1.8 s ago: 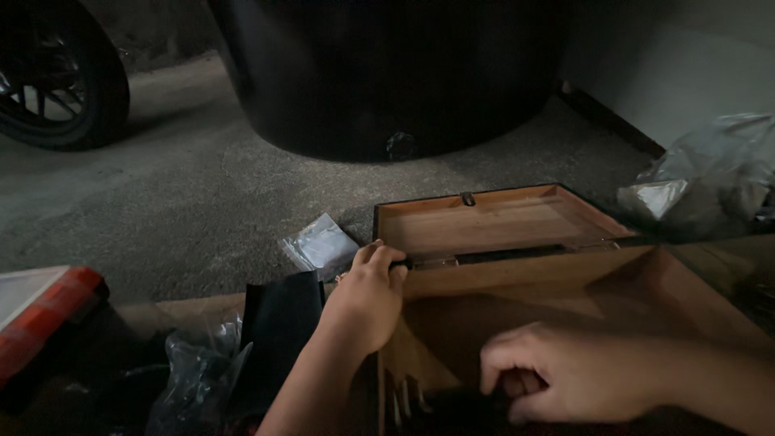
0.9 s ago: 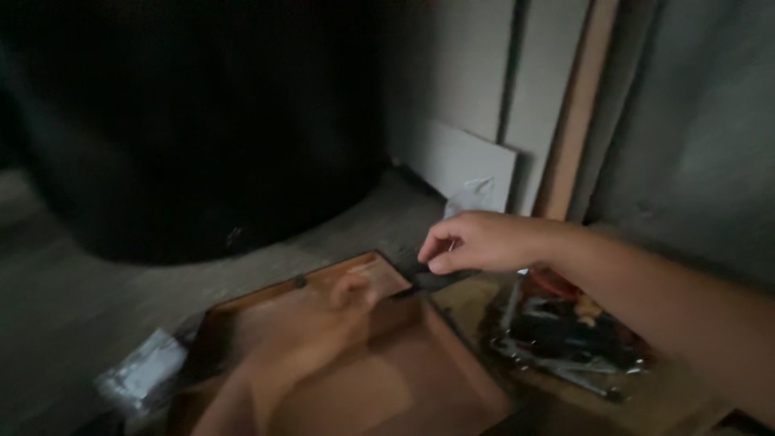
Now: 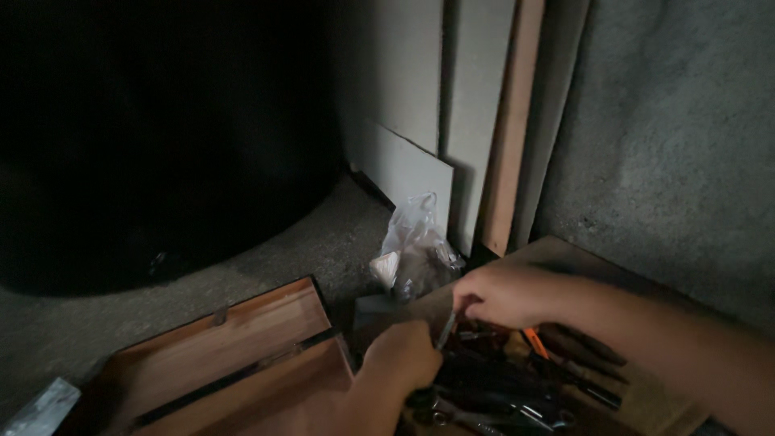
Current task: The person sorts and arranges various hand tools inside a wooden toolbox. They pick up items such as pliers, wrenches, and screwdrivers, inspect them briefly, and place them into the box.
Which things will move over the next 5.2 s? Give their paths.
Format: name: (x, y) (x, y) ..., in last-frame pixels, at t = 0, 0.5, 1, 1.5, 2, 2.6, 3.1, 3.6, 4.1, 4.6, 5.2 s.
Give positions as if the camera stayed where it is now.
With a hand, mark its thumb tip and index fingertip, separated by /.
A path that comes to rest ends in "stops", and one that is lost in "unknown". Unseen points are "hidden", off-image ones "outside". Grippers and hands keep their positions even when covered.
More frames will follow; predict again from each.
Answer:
orange-and-black pliers: (533, 335) (535, 339) (539, 308) (564, 307) (541, 287) (563, 227) (391, 231) (223, 338) (270, 425) (287, 421) (309, 419)
left hand: (431, 354)/(422, 347) (424, 346)/(418, 332) (471, 304)/(464, 302) (533, 317)/(522, 309) (520, 294)/(490, 269) (527, 257)/(510, 264) (387, 244)/(394, 249) (170, 324)/(255, 329) outside outside outside
right hand: (466, 318)/(461, 312) (463, 317)/(443, 316) (556, 312)/(568, 302) (576, 332)/(586, 314) (559, 295)/(559, 298) (602, 233)/(597, 238) (422, 257)/(419, 228) (223, 425)/(248, 297) outside/(246, 391) outside/(274, 435) outside/(320, 432)

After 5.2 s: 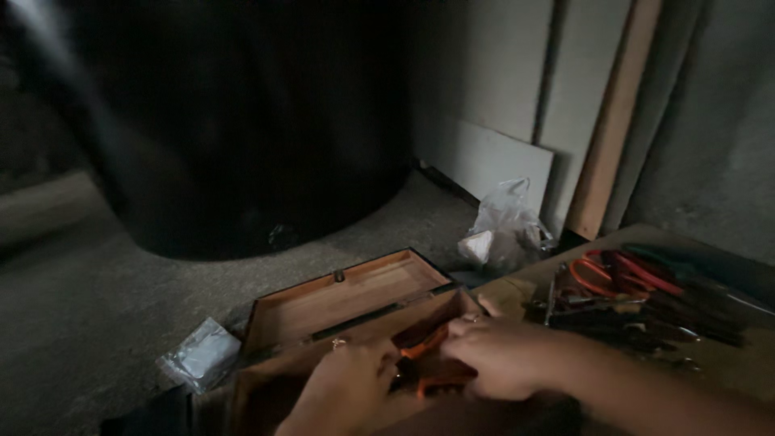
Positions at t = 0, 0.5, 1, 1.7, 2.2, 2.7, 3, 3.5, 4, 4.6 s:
red-handled pliers: (651, 277) (651, 277) (651, 277) (631, 278) (668, 227) (552, 215) (437, 236) (349, 344) (333, 361) (348, 383)
left hand: (403, 383)/(386, 370) (497, 275)/(473, 265) (666, 249)/(628, 249) (637, 318)/(604, 300) (626, 286)/(590, 280) (571, 228)/(524, 207) (433, 235)/(427, 240) (344, 329)/(351, 337) (306, 344)/(310, 343) (338, 408)/(332, 379)
right hand: (475, 393)/(456, 362) (522, 286)/(502, 271) (648, 236)/(631, 237) (644, 295)/(652, 294) (673, 235)/(668, 251) (560, 233)/(557, 236) (461, 243)/(452, 237) (349, 292)/(345, 313) (359, 331)/(346, 339) (382, 346)/(387, 347)

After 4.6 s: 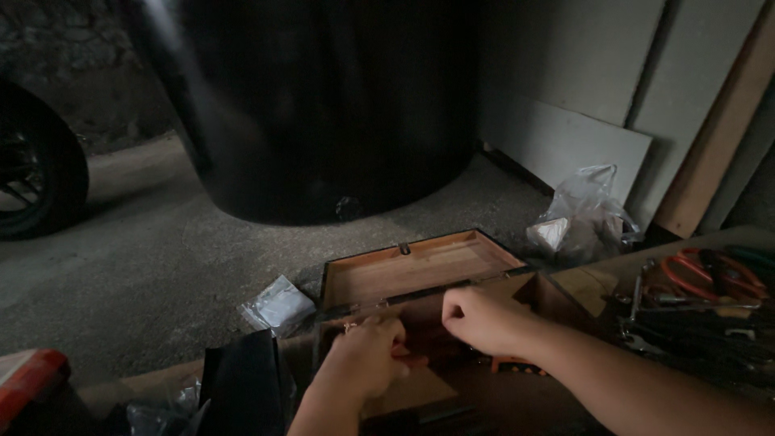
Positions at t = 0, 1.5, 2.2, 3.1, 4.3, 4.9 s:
large orange loop-handled scissors: (708, 276) (708, 276) (708, 276) (716, 281) (716, 200) (409, 346)
left hand: (408, 377)/(401, 350) (399, 304)/(387, 306) (645, 212)/(623, 213) (698, 309)/(720, 308) (583, 228)/(580, 213) (339, 286)/(340, 293)
right hand: (450, 324)/(454, 326) (449, 310)/(448, 309) (672, 214)/(657, 216) (747, 321)/(749, 306) (759, 242)/(760, 217) (455, 363)/(440, 346)

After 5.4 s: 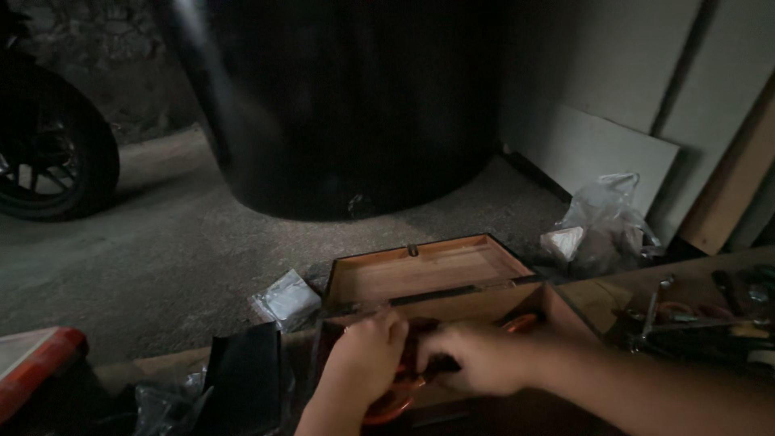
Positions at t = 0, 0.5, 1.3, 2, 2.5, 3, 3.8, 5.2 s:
orange-and-black pliers: (518, 326) (518, 326) (518, 326) (518, 326) (518, 326) (518, 326) (518, 326) (479, 353)
large orange loop-handled scissors: (403, 378) (401, 358) stops
green-handled pliers: hidden hidden hidden outside outside (713, 202) (523, 376) (535, 391)
left hand: (402, 327)/(396, 321) (402, 325)/(398, 329) (678, 261)/(656, 258) (686, 308)/(663, 309) (705, 281)/(678, 284) (686, 256)/(649, 262) (473, 412)/(453, 404) (475, 412)/(469, 405)
right hand: (441, 391)/(427, 379) (445, 337)/(439, 330) (725, 253)/(711, 250) (770, 316)/(767, 283) outside (746, 200)/(721, 165) (568, 422)/(523, 370) (527, 383)/(525, 365)

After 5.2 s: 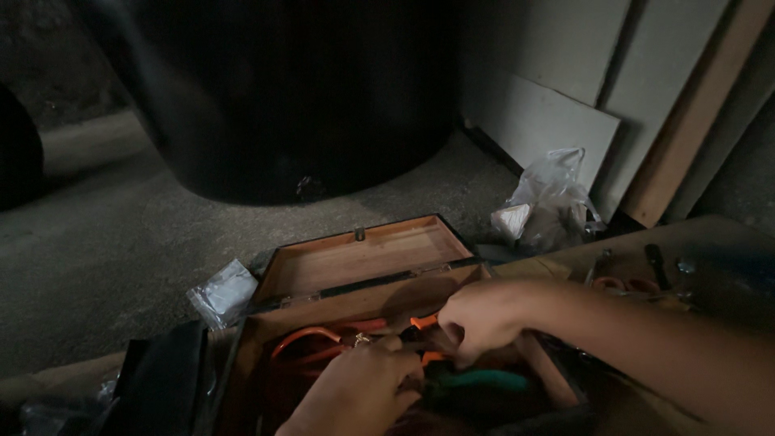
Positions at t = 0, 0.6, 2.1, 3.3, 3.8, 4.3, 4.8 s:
black Y-shaped socket wrench with yellow hub: (658, 276) (658, 276) hidden (670, 299) (716, 307) outside (664, 241)
clear plastic bag with contents: (547, 203) (547, 203) (521, 230) (543, 206) stops
left hand: (410, 401)/(405, 392) (407, 405)/(398, 384) (415, 202)/(387, 217) (597, 278)/(579, 277) (653, 332)/(629, 327) (665, 309)/(645, 311) (642, 262)/(605, 258)
right hand: (467, 365)/(467, 346) (449, 336)/(451, 327) (520, 230)/(520, 227) (706, 339)/(727, 331) (747, 351)/(769, 345) outside (683, 282)/(706, 270)

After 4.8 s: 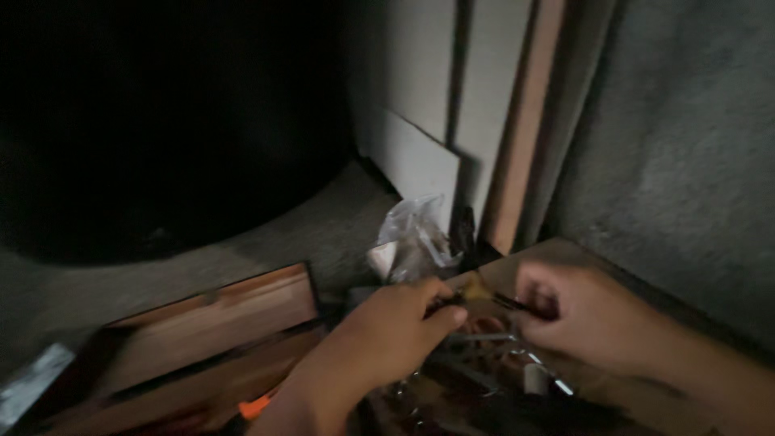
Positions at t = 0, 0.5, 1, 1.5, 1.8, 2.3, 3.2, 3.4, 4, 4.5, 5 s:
black Y-shaped socket wrench with yellow hub: (475, 291) (249, 361) outside outside outside outside hidden hidden hidden hidden hidden
left hand: (458, 314)/(440, 305) (226, 396)/(219, 401) outside outside outside outside (103, 435)/outside (178, 390)/(201, 387) (470, 319)/(463, 318) (455, 344)/(454, 339) (452, 350)/(450, 345)
right hand: (508, 324)/(527, 310) (294, 391)/(295, 366) outside outside outside outside (170, 376)/(172, 352) (253, 343)/(245, 318) (523, 282)/(509, 273) (538, 355)/(541, 362) (530, 342)/(531, 345)

